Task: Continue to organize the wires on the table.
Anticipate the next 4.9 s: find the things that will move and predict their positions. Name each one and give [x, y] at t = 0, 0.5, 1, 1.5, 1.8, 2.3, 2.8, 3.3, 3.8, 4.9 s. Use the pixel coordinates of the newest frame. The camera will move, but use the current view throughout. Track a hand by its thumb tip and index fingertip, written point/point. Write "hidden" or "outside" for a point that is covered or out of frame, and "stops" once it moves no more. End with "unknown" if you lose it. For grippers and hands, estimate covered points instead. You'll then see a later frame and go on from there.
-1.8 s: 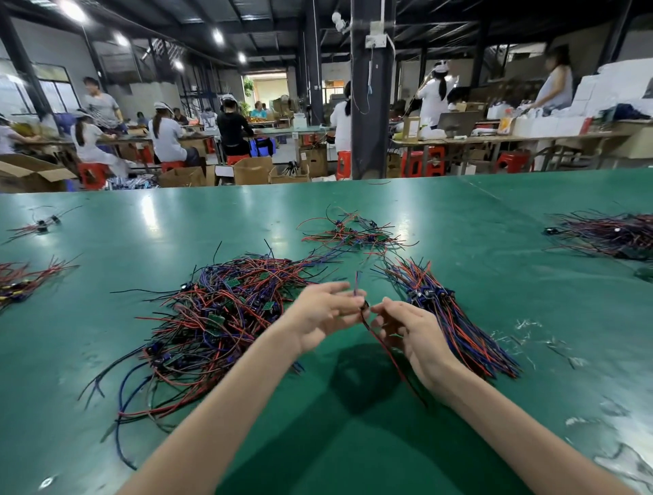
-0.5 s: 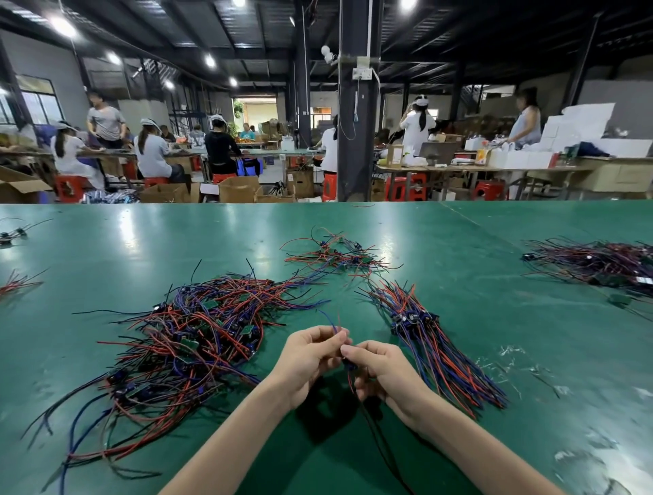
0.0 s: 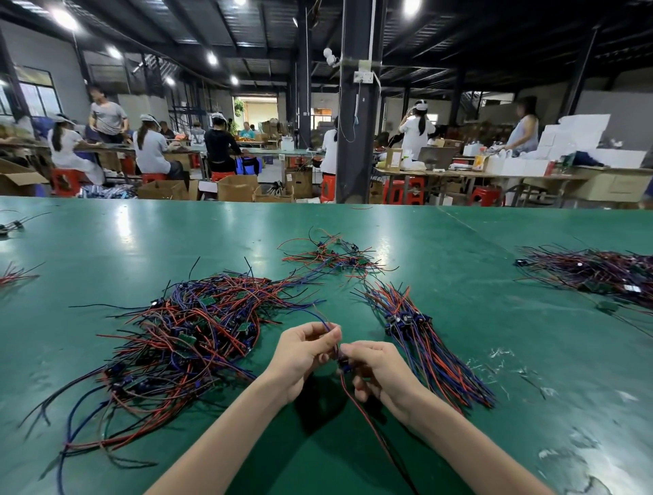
small circuit module with red, blue and black wires: [344, 363] [346, 372] [352, 380] [352, 383] [353, 385] [353, 389] stops
left hand: [341, 332]/[341, 331] [336, 328]/[337, 327] [345, 341]/[352, 339] [329, 334]/[337, 335] [325, 327]/[328, 334] [317, 316]/[307, 328] [314, 323]/[316, 323] [316, 325]/[315, 329] [302, 313]/[309, 326] [303, 313]/[305, 313]
right hand: [337, 350]/[338, 360] [337, 353]/[335, 366] [339, 358]/[342, 374] [337, 364]/[339, 381] [337, 364]/[337, 382] [335, 368]/[337, 386] [335, 368]/[335, 387] [335, 374]/[338, 391] stops

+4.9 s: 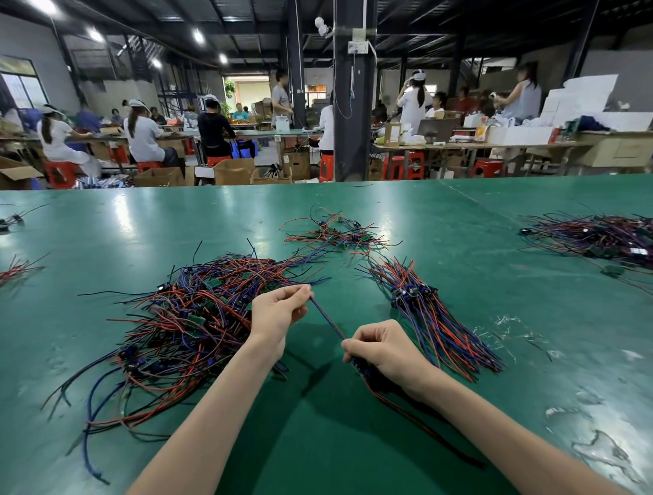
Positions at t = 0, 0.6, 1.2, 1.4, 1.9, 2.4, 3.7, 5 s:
small circuit module with red, blue and black wires: [360, 364] [360, 366] [357, 367] [357, 367] [358, 366] [362, 368] [374, 320] [349, 309]
left hand: [309, 290]/[311, 290] [314, 288]/[320, 291] [317, 290]/[313, 301] [316, 292]/[315, 300] [310, 289]/[316, 288] [307, 290]/[318, 286] [376, 330]/[376, 332] [355, 316]/[364, 325]
right hand: [342, 346]/[347, 362] [340, 346]/[347, 363] [339, 350]/[347, 366] [340, 351]/[346, 366] [339, 348]/[347, 365] [339, 348]/[342, 364] [369, 299]/[360, 312] [343, 335]/[347, 339]

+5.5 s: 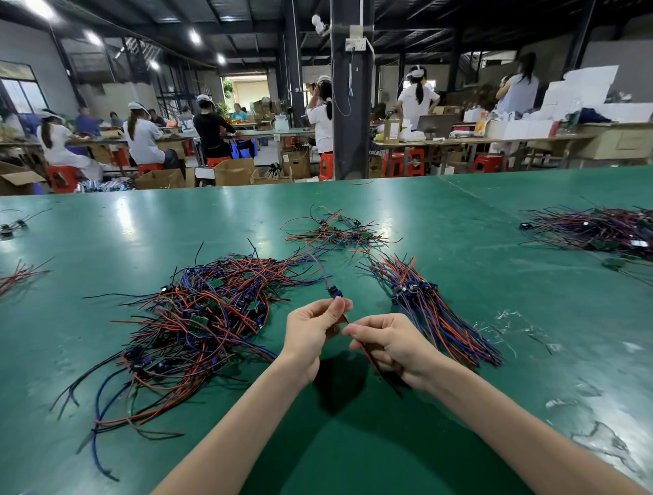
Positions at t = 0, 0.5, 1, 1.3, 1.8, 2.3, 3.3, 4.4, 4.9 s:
small circuit module with red, blue and black wires: [336, 293] [335, 293] [334, 294] [335, 295] [329, 291] [324, 287] [313, 283] [303, 286] [298, 287]
left hand: [343, 301]/[349, 305] [347, 299]/[347, 310] [347, 301]/[339, 311] [346, 301]/[340, 311] [340, 297]/[336, 308] [333, 293]/[331, 304] [322, 287]/[324, 299] [312, 289]/[314, 298] [307, 288]/[310, 299]
right hand: [346, 328]/[345, 337] [346, 331]/[342, 339] [342, 334]/[337, 342] [340, 339]/[338, 344] [343, 341]/[341, 344] [344, 341]/[341, 346] [344, 347]/[340, 352] [347, 354]/[336, 359] [349, 354]/[335, 355]

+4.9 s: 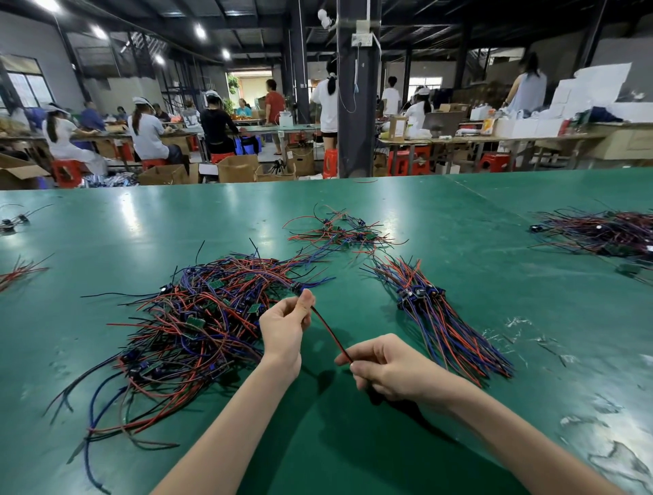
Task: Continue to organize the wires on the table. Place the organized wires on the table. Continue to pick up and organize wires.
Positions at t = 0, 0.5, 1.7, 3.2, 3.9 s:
small circuit module with red, blue and black wires: [300, 291] [301, 291] [433, 294] hidden hidden
left hand: [309, 292]/[312, 303] [311, 291]/[315, 304] [431, 289]/[424, 297] [262, 253]/[258, 256] [325, 289]/[339, 293]
right hand: [352, 363]/[337, 363] [353, 361]/[338, 366] [365, 367]/[360, 363] [351, 336]/[344, 333] [398, 301]/[383, 299]

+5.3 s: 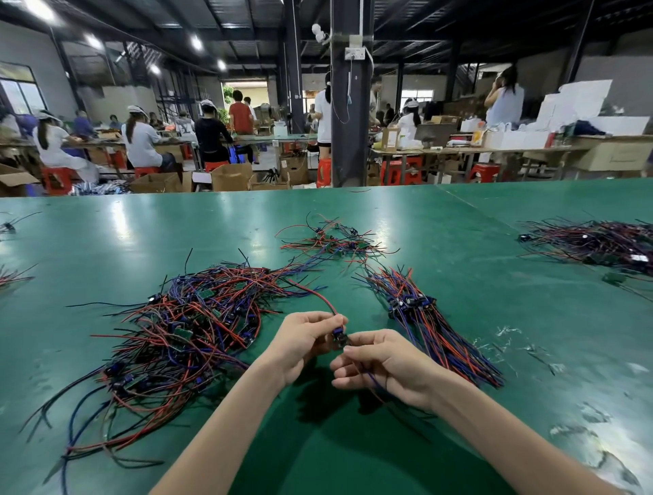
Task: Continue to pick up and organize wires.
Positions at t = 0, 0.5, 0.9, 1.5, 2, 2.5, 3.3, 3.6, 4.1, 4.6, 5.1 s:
small circuit module with red, blue and black wires: [340, 336] [346, 344] [350, 346] [359, 356] [360, 358] [360, 360] [358, 364] [355, 366] [353, 365] [347, 372] [357, 343]
left hand: [344, 320]/[348, 324] [356, 321]/[360, 322] [354, 320]/[353, 322] [360, 326]/[356, 328] [348, 318]/[347, 326] [334, 314]/[338, 322] [314, 294]/[320, 298] [309, 294]/[313, 301] [296, 284]/[303, 295] [294, 293]/[298, 295] [342, 306]/[349, 317]
right hand: [340, 351]/[331, 352] [344, 337]/[333, 351] [345, 335]/[338, 344] [352, 340]/[346, 349] [350, 344]/[345, 358] [347, 347]/[344, 358] [344, 353]/[343, 366] [341, 353]/[341, 369] [339, 353]/[341, 369] [331, 357]/[334, 375] [348, 326]/[344, 339]

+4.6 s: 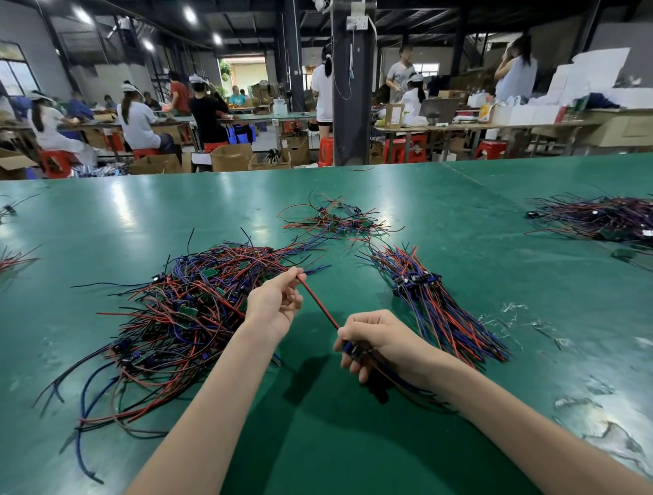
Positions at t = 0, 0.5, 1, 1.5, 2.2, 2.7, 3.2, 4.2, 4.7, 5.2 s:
small circuit module with red, blue and black wires: [353, 348] [363, 319] [350, 314] [343, 312] [351, 294] [348, 296] [345, 295] [319, 274] [312, 275] [296, 269]
left hand: [298, 271]/[303, 273] [347, 283]/[354, 294] [352, 297]/[355, 297] [345, 293]/[346, 292] [359, 307]/[362, 284] [359, 308]/[358, 285] [358, 308]/[354, 286] [332, 280]/[322, 266] [325, 278]/[314, 265] [309, 271]/[297, 260]
right hand: [337, 333]/[340, 350] [353, 303]/[349, 316] [351, 315]/[341, 317] [352, 325]/[353, 343] [359, 308]/[353, 314] [354, 317]/[350, 324] [351, 320]/[349, 328] [355, 325]/[344, 338] stops

